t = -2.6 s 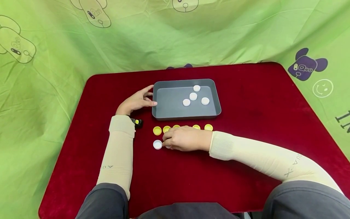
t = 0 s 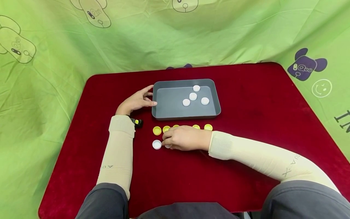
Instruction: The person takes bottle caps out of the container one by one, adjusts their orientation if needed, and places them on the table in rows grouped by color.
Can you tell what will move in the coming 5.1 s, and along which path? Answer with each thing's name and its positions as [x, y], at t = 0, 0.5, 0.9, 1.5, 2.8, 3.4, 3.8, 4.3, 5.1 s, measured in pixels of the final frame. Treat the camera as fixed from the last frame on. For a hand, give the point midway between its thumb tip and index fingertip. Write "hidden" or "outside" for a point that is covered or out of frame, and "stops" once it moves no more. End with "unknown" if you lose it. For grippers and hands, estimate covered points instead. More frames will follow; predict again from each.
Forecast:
right hand: [169, 147] [171, 145] [172, 144] [173, 140] [176, 123] [179, 117] [180, 114] [182, 109] [189, 99]

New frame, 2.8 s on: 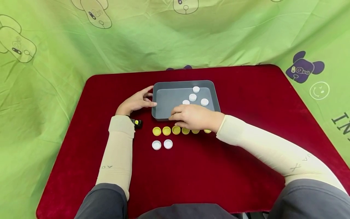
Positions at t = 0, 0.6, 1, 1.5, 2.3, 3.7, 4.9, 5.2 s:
right hand: [176, 123] [179, 118] [180, 115] [182, 110] [189, 100] [193, 99] stops

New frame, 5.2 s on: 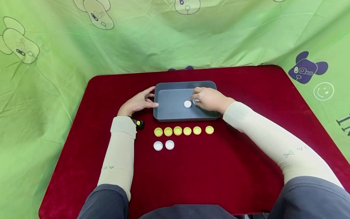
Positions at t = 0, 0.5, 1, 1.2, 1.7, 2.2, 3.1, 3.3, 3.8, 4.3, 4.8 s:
white bottle cap: [196, 101] [195, 103] [194, 105] [193, 105] [191, 111] [189, 115] hidden hidden hidden hidden [179, 143]
right hand: [196, 102] [196, 104] [195, 105] [193, 106] [191, 110] [189, 115] [184, 130] [184, 132] [183, 139] [182, 143] [181, 145]

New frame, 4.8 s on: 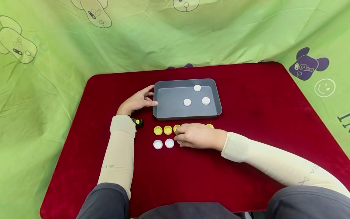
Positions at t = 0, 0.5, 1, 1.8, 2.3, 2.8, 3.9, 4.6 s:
right hand: [181, 144] [180, 145] [181, 146] [180, 147] [180, 145] [181, 140] [182, 128] [185, 114]

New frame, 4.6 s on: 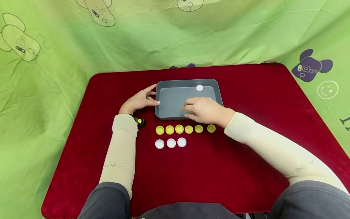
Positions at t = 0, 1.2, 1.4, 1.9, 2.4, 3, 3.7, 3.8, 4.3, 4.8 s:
right hand: [188, 114] [190, 104] [190, 103] [189, 103] [190, 105] [190, 105] [192, 106] stops

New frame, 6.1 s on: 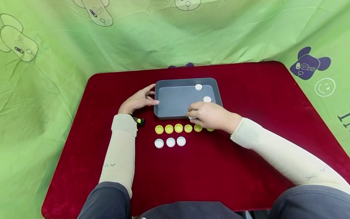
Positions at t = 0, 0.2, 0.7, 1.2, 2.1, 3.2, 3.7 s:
white bottle cap: [192, 118] [192, 119] [192, 125] [192, 129] [192, 136] [192, 139] [192, 140]
right hand: [192, 119] [193, 120] [192, 125] [192, 130] [192, 137] [191, 141] [191, 142]

